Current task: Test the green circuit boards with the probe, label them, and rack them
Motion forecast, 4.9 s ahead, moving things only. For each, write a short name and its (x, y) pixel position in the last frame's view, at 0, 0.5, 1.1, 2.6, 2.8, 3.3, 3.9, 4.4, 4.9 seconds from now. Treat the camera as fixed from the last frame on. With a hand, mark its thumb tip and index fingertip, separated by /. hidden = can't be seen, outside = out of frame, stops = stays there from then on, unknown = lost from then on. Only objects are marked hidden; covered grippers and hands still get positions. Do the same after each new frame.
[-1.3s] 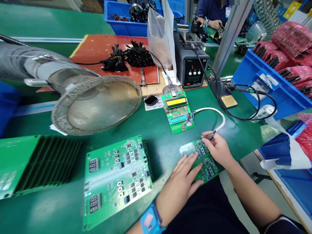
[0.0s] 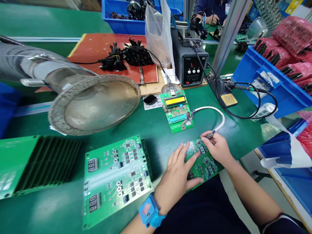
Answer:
test probe with white cable: (210, 136) (210, 135) (210, 136) (219, 156) stops
left hand: (198, 179)/(200, 154) (199, 179)/(197, 150) (199, 179)/(211, 175) (201, 178)/(210, 176) (202, 179)/(210, 176) (203, 179)/(210, 176) (200, 179)/(209, 168) (207, 186)/(198, 147) (207, 185)/(199, 147)
right hand: (203, 138)/(202, 137) (203, 138)/(202, 137) (203, 138)/(202, 137) (212, 157)/(210, 157) stops

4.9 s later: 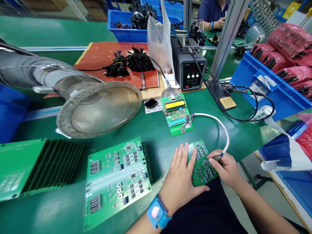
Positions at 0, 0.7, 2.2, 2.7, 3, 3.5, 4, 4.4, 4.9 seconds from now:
test probe with white cable: (218, 157) (218, 157) (227, 148) stops
stack of green circuit boards: (118, 181) (118, 181) (125, 176) (175, 155) (180, 163) (181, 160) (189, 157) (186, 151) (192, 154)
stack of green circuit boards: (38, 167) (38, 167) (38, 167) (38, 167) (38, 167) (38, 167) (38, 167) (38, 167) (50, 160)
right hand: (212, 159)/(208, 159) (211, 159)/(209, 159) (126, 171)/(131, 169) (182, 168)/(183, 136) (178, 198)/(188, 143) (179, 179)/(182, 140) (197, 167)/(185, 181) (191, 175)/(170, 183) (180, 191)/(173, 174)

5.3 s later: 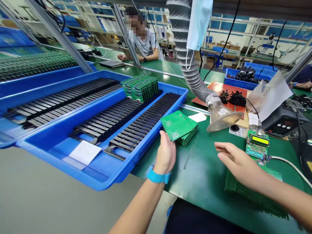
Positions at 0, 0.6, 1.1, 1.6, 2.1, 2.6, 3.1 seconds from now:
stack of green circuit boards: (253, 190) (253, 190) (253, 190) (253, 190) (253, 190) (255, 180) (251, 177)
stack of green circuit boards: (179, 127) (181, 128) (182, 131) (196, 163) (198, 165) (219, 169) (220, 163)
left hand: (161, 129)/(173, 124) (158, 130)/(160, 129) (159, 133)/(163, 133) (181, 168)/(179, 172) (184, 155)/(185, 145) (207, 166)/(198, 139) (215, 186)/(221, 147)
right hand: (218, 154)/(213, 145) (187, 126)/(189, 129) (189, 130)/(194, 130) (204, 159)/(208, 153) (287, 178)/(285, 168) (273, 178)/(276, 163) (259, 201)/(260, 180)

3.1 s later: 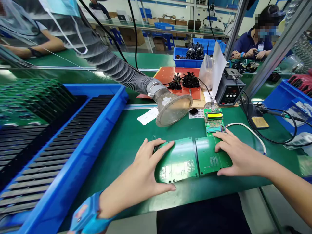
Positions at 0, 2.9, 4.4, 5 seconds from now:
sheet of sticker labels: hidden (247, 208) (184, 211) (185, 227)
left hand: (176, 187)/(175, 143) (221, 224)/(234, 202) (178, 205)/(180, 210) (175, 208)/(184, 206)
right hand: (219, 176)/(217, 157) (267, 214)/(256, 207) (194, 206)/(188, 195) (171, 153)/(174, 157)

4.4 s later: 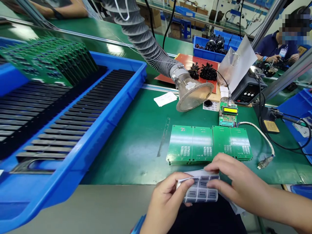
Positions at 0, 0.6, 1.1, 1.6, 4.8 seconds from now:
sheet of sticker labels: (199, 187) (197, 201) (195, 196) (201, 186) (158, 215)
green circuit board: (191, 143) (191, 143) (191, 143) (191, 143) (169, 144)
left hand: (194, 181)/(193, 186) (191, 182)/(194, 185) (189, 177)/(188, 190) (194, 171)/(199, 180) outside/(169, 214)
right hand: (208, 185)/(203, 175) (188, 135)/(190, 139) (187, 130)/(186, 128) (204, 135)/(197, 134) (176, 162)/(178, 145)

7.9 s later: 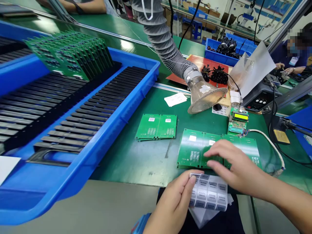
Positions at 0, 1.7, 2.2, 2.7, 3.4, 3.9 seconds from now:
sheet of sticker labels: (209, 192) hidden hidden hidden (182, 218) (180, 192)
green circuit board: (245, 148) (245, 148) (242, 150) (231, 147) (146, 128) (150, 127)
right hand: (211, 161)/(205, 158) (247, 136)/(244, 130) (251, 147)/(251, 141) (234, 171)/(234, 152) (152, 142)/(148, 120) (184, 182)/(184, 182)

